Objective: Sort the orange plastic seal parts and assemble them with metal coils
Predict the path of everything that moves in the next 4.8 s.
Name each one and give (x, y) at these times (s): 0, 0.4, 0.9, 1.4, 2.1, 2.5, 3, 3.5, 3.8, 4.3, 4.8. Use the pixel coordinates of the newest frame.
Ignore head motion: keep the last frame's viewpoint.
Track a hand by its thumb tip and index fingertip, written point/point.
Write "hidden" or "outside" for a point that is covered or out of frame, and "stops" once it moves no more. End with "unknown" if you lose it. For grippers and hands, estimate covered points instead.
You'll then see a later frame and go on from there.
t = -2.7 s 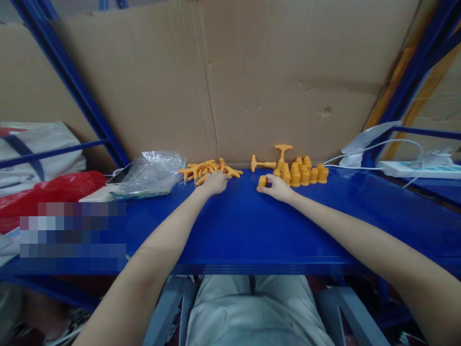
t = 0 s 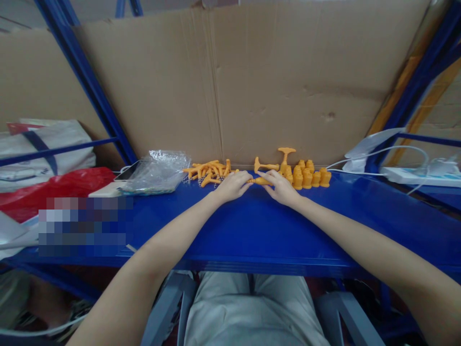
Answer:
right hand: (263, 184)/(253, 172) (260, 183)/(259, 176) (260, 174)/(263, 182) (260, 177)/(261, 174) (261, 178)/(261, 176) (261, 172)/(266, 183) (260, 175)/(265, 183) (259, 179)/(261, 180) (260, 172)/(262, 184) (260, 174)/(262, 180) (260, 176)/(259, 171)

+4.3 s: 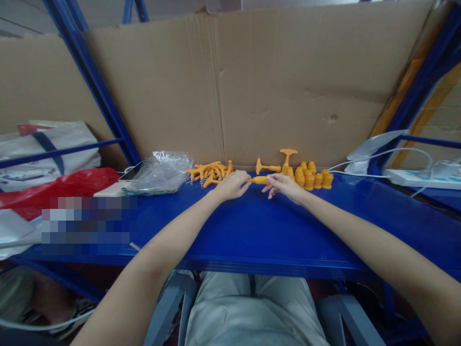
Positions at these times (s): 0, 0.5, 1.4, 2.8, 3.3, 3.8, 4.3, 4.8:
orange plastic sleeve: (261, 180) (261, 181) (262, 157) (261, 171) (264, 174) (269, 175) (275, 177) (279, 178)
orange T-handle with metal coil: (249, 180) (249, 180) (262, 144) (262, 155) (265, 156) (269, 161) (273, 166) (277, 171)
assembled orange corkscrew: (268, 167) (268, 167) (268, 167) (256, 168) (257, 172) (260, 174) (265, 176) (269, 176)
orange plastic sleeve: hidden hidden hidden hidden hidden hidden (322, 199) (341, 202)
left hand: (248, 183)/(250, 182) (248, 183)/(249, 183) (229, 181)/(233, 179) (229, 183)/(233, 183) stops
right hand: (262, 175)/(264, 181) (262, 177)/(260, 172) (259, 155)/(259, 157) (259, 163)/(262, 165) (257, 162)/(259, 165) unknown

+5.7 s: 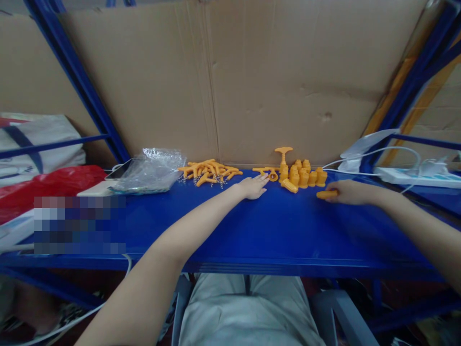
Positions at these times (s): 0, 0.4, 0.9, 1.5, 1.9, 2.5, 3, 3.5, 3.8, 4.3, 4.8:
orange plastic sleeve: (327, 194) (306, 185) (288, 175) (265, 187) (264, 188) (267, 190) (263, 191) (263, 183) (263, 180) (263, 181) (262, 178)
orange T-handle with metal coil: hidden hidden hidden (216, 171) (240, 186) (233, 192) (242, 189) (243, 182) (241, 180) (241, 181) (239, 178)
left hand: (266, 190)/(269, 179) (268, 189)/(272, 180) (215, 182)/(226, 180) (221, 170)/(221, 174) (245, 189)/(249, 188) (230, 194)/(226, 190) (239, 191)/(241, 188) (241, 185)/(243, 181) (241, 183)/(242, 180) (244, 184)/(243, 181) (241, 180)/(239, 176)
right hand: (325, 197)/(328, 198) (302, 187)/(307, 187) (285, 178)/(285, 175) (265, 189)/(261, 185) (265, 190)/(259, 186) (267, 193)/(260, 189) (260, 193)/(254, 188) (262, 185)/(255, 178) (260, 184)/(254, 176) (261, 184)/(254, 178) (262, 184)/(258, 170)

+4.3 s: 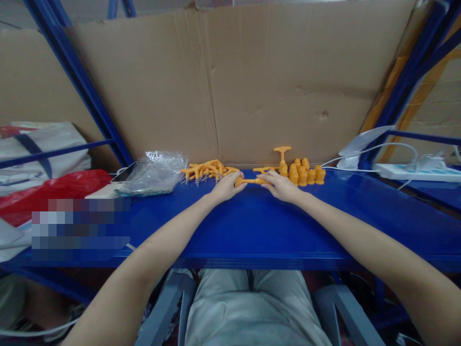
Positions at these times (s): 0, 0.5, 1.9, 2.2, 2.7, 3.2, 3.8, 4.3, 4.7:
orange plastic sleeve: (263, 181) (261, 177) (261, 175) (261, 172) (261, 173) (259, 172) (260, 172) (261, 171) (271, 159)
orange T-handle with metal coil: (241, 181) (239, 178) (239, 175) (239, 174) (240, 174) (239, 174) (239, 174) (241, 172) (254, 158)
left hand: (244, 184)/(243, 181) (241, 180)/(239, 176) (244, 177)/(240, 174) (243, 176)/(239, 173) (243, 176)/(240, 172) (243, 175)/(239, 172) (243, 176)/(239, 173) (243, 177)/(243, 163) (231, 183)/(233, 173)
right hand: (261, 183)/(254, 177) (261, 183)/(257, 170) (263, 173)/(266, 182) (262, 176)/(262, 171) (264, 165)/(270, 182) (261, 174)/(266, 173) (262, 173)/(264, 172) (264, 170)/(267, 167) (267, 163)/(268, 157)

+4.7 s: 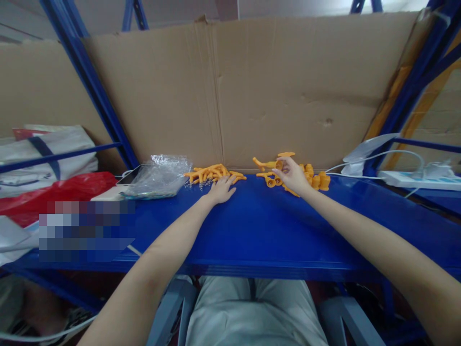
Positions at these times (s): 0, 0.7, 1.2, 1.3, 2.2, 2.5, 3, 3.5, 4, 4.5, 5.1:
orange plastic sleeve: (275, 164) (261, 178) stops
orange T-handle with metal coil: (259, 162) (261, 171) stops
orange plastic sleeve: (292, 190) (292, 190) (292, 190) (292, 190) (289, 189) (288, 194) (280, 188) (280, 189) (274, 190) (266, 188) (266, 185)
orange T-handle with metal coil: hidden hidden hidden (226, 178) (243, 192) (240, 190) (241, 192) (241, 192) (242, 193) (244, 189) (244, 185)
left hand: (235, 187)/(236, 177) (228, 186)/(231, 183) (227, 181)/(229, 182) (226, 177)/(230, 179) (243, 193)/(250, 190) (236, 191)/(238, 192) (237, 195)/(235, 193) (237, 195)/(236, 194) (239, 195)/(237, 194) (244, 193)/(246, 188) (246, 188)/(246, 184)
right hand: (271, 168)/(273, 161) (261, 180)/(259, 175) (263, 182)/(263, 176) (270, 178)/(268, 173) (282, 188)/(279, 180) (277, 190)/(279, 190) (274, 185)/(284, 186) (278, 194)/(279, 186) (275, 192)/(272, 187) (267, 192)/(262, 185) (264, 188)/(259, 180)

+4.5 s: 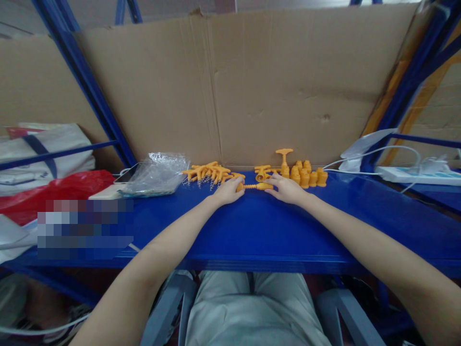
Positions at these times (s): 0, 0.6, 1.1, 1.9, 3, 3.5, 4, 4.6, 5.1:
orange plastic sleeve: (264, 185) (264, 182) (261, 178) (262, 177) (261, 168) (253, 177) stops
orange T-handle with metal coil: (243, 186) (242, 183) (239, 179) (241, 179) (250, 163) (255, 168) stops
orange T-handle with metal coil: hidden hidden hidden hidden (236, 177) (236, 177) (233, 179) (232, 188) (243, 190)
left hand: (242, 190)/(244, 186) (245, 185)/(244, 181) (243, 180)/(240, 177) (245, 179)/(241, 176) (229, 186)/(231, 183) (224, 178)/(228, 175) (225, 174)/(228, 174) (235, 171)/(236, 164) (245, 193)/(242, 194)
right hand: (265, 189)/(261, 182) (262, 185)/(258, 177) (261, 179)/(262, 181) (266, 167)/(266, 183) (258, 171)/(256, 167) (252, 178)/(250, 172) (259, 181)/(256, 173) (284, 179)/(281, 169) (285, 177)/(283, 173)

